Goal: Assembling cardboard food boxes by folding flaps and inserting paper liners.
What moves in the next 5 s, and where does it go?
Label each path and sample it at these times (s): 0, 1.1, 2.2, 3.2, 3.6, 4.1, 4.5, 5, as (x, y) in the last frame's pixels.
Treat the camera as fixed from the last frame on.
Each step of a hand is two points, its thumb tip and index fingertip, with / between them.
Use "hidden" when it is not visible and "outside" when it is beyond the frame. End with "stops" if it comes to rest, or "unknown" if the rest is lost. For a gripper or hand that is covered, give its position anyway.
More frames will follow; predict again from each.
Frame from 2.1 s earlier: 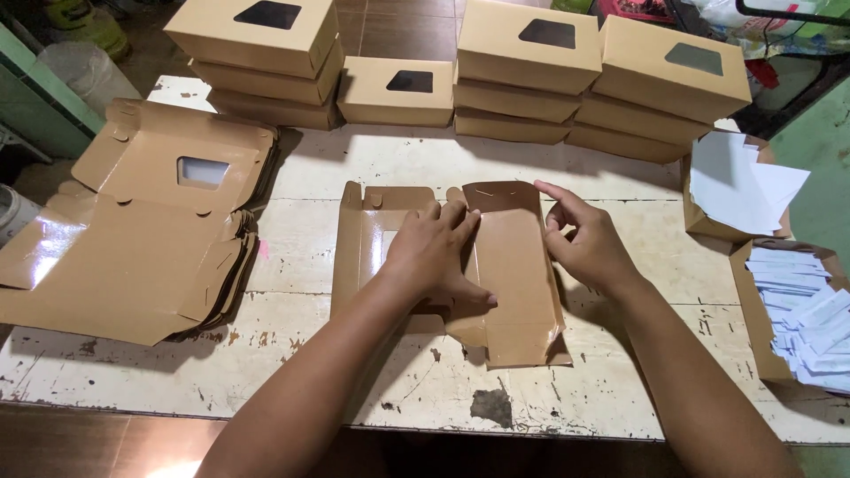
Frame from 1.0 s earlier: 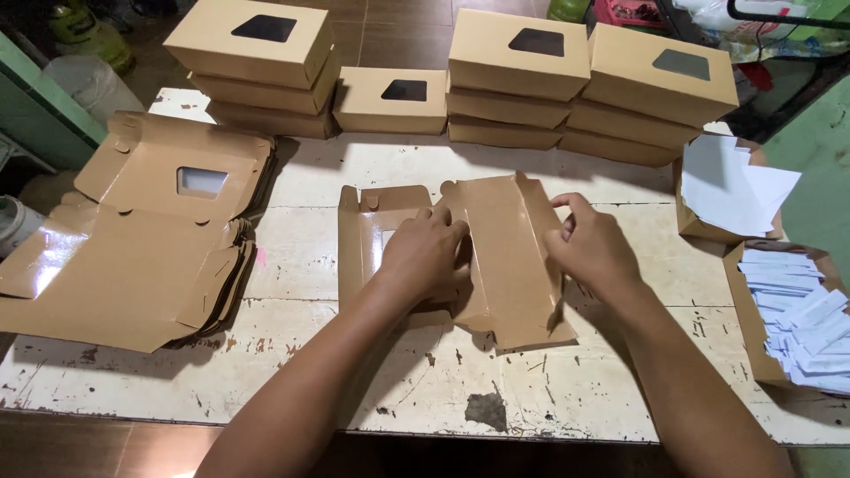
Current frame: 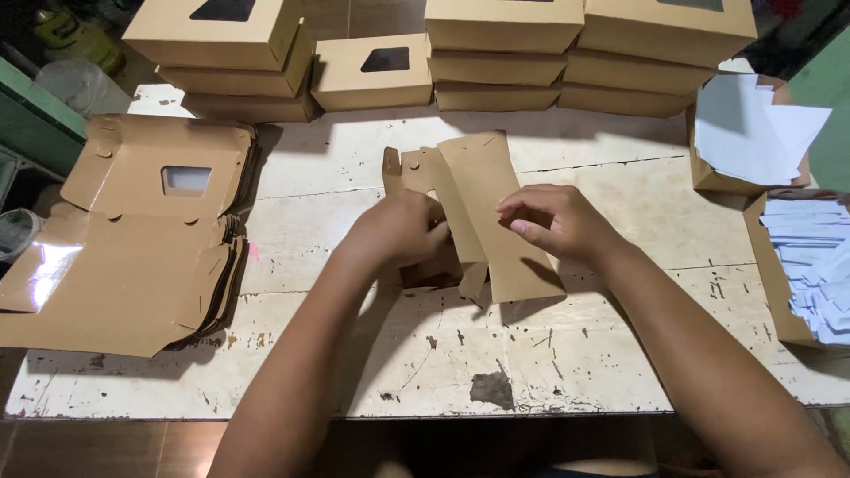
brown cardboard food box with window lid: (467, 223) (497, 239) (454, 230) (481, 207) (467, 242) (422, 248) (412, 249) (411, 248)
left hand: (450, 232)/(438, 232) (466, 273)/(521, 206) (405, 198)/(405, 172) (441, 219)/(457, 97) (380, 190)/(390, 117) (475, 212)/(498, 161) (469, 197)/(479, 183) (481, 204)/(480, 202)
right hand: (515, 224)/(498, 214) (567, 180)/(537, 142) (514, 246)/(486, 209) (614, 165)/(515, 147) (583, 143)/(532, 151) (514, 196)/(515, 185) (518, 195)/(510, 184) (524, 194)/(510, 201)

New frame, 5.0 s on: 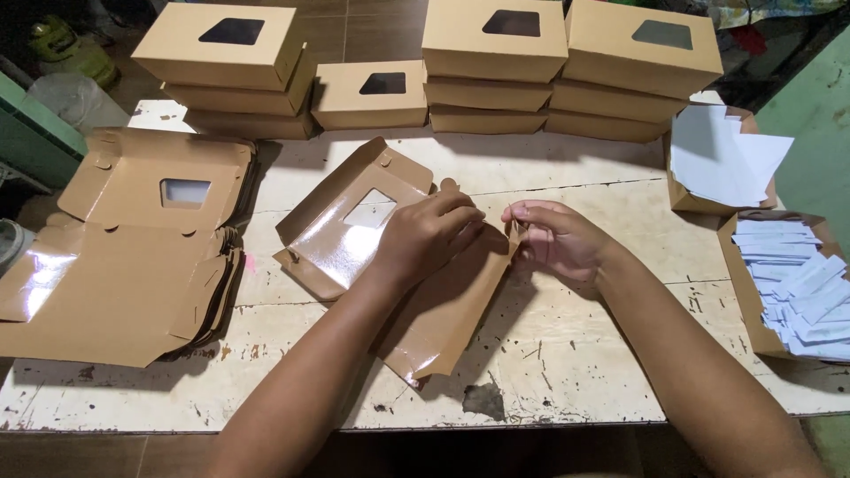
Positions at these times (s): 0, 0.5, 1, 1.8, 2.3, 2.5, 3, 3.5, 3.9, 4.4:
brown cardboard food box with window lid: (405, 263) (404, 260) (405, 259) (386, 255) (388, 255) (391, 255) (400, 244) (444, 237) (422, 217) (407, 209)
left hand: (473, 222)/(472, 219) (484, 228)/(481, 231) (486, 231)/(487, 233) (477, 225)/(480, 211) (472, 222)/(474, 212) (481, 225)/(479, 217) (481, 230)/(491, 211) (505, 358)/(510, 313) (495, 271)/(495, 273) (470, 225)/(472, 230)
right hand: (514, 213)/(500, 219) (506, 233)/(503, 239) (503, 239)/(493, 235) (497, 222)/(484, 204) (490, 233)/(499, 208) (513, 235)/(501, 201) (508, 213)/(503, 202) (541, 193)/(546, 171) (536, 203)/(519, 201) (503, 236)/(508, 239)

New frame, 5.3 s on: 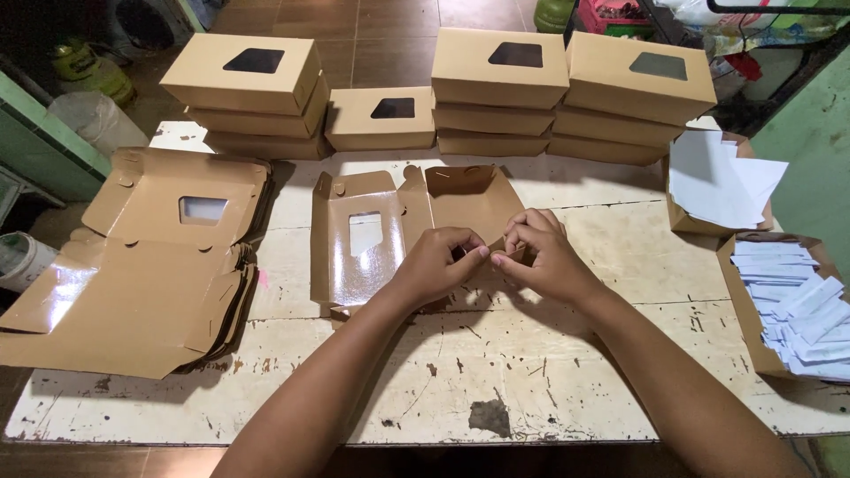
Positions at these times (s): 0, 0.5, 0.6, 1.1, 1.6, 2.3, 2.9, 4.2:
brown cardboard food box with window lid: (416, 231) (414, 225) (412, 224) (412, 228) (441, 216) (438, 222) (441, 182) (547, 199)
left hand: (487, 249)/(485, 254) (482, 237)/(486, 237) (485, 240)/(490, 238) (492, 258)/(490, 250) (446, 292)/(451, 263) (454, 273)/(465, 262) (473, 242)/(441, 222) (478, 262)/(476, 190)
right hand: (496, 263)/(512, 257) (504, 250)/(520, 224) (499, 250)/(514, 227) (496, 263)/(501, 251) (523, 231)/(532, 230) (493, 273)/(486, 267) (520, 239)/(514, 244) (520, 256)/(510, 237)

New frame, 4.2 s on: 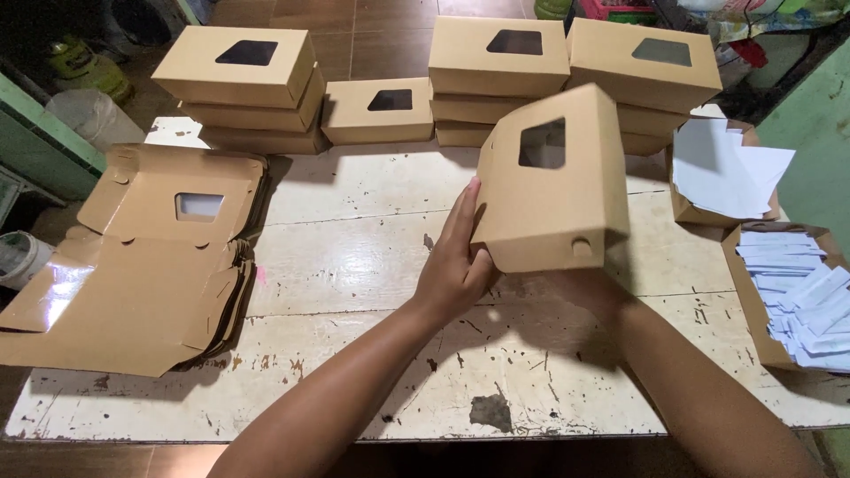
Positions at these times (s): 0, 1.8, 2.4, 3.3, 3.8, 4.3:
brown cardboard food box with window lid: (547, 193) (533, 183) (459, 175) (456, 199) (435, 207) (438, 208)
left hand: (477, 257)/(474, 185) (478, 236)/(476, 188) (390, 196)/(407, 192) (405, 178)/(329, 134) (509, 260)/(488, 251) (498, 257)/(489, 253)
right hand: (520, 251)/(510, 233) (485, 276)/(484, 259) (594, 174)/(565, 165) (525, 219)/(517, 209) (503, 239)/(496, 223) (504, 244)/(501, 225)

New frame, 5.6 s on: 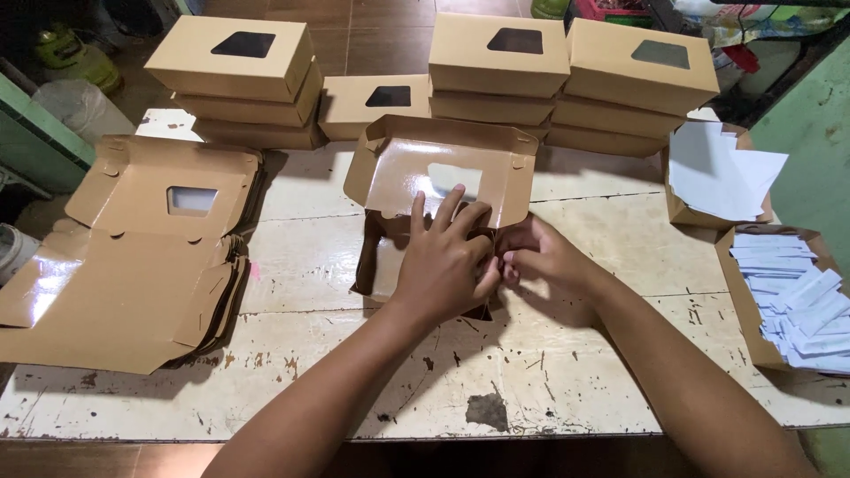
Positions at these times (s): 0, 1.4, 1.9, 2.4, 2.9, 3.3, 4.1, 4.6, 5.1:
brown cardboard food box with window lid: (436, 212) (417, 218) (418, 217) (416, 244) (420, 241) (420, 244) (423, 241) (417, 247) (413, 249)
left hand: (490, 265)/(481, 259) (501, 231)/(483, 248) (499, 244)/(477, 255) (510, 254)/(495, 258) (501, 248)/(500, 246) (500, 240)/(501, 241) (503, 245)/(491, 268) (494, 237)/(486, 253) (496, 244)/(494, 247)
right hand: (506, 256)/(496, 234) (514, 244)/(517, 240) (526, 236)/(523, 240) (516, 241)/(523, 243) (521, 234)/(520, 237) (514, 234)/(517, 234) (514, 237)/(517, 240) (510, 239)/(519, 238) (509, 254)/(513, 241)

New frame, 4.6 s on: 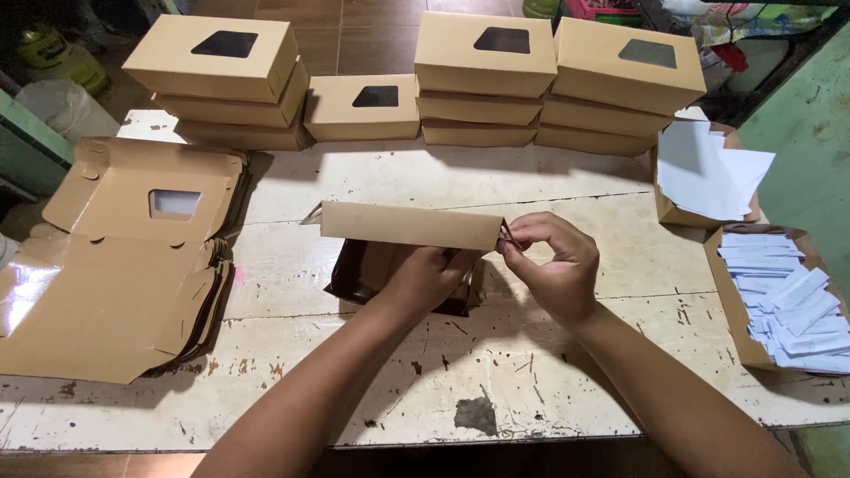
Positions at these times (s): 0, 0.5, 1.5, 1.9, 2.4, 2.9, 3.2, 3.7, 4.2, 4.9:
brown cardboard food box with window lid: (405, 250) (401, 253) (490, 238) (498, 239) (522, 241) (545, 242) stops
left hand: (483, 239)/(476, 255) (485, 246)/(484, 249) (436, 213)/(402, 202) (437, 209)/(413, 212) (454, 232)/(452, 235) (479, 251)/(478, 245) (485, 252)/(479, 250) (482, 247)/(478, 247) (485, 252)/(485, 253) (497, 259)/(495, 247)
right hand: (499, 241)/(508, 241) (498, 257)/(502, 243) (573, 194)/(590, 190) (562, 206)/(592, 179) (488, 284)/(511, 273) (503, 256)/(518, 257) (497, 250)/(507, 251) (503, 255)/(500, 252) (494, 254)/(497, 256) (503, 249)/(503, 261)

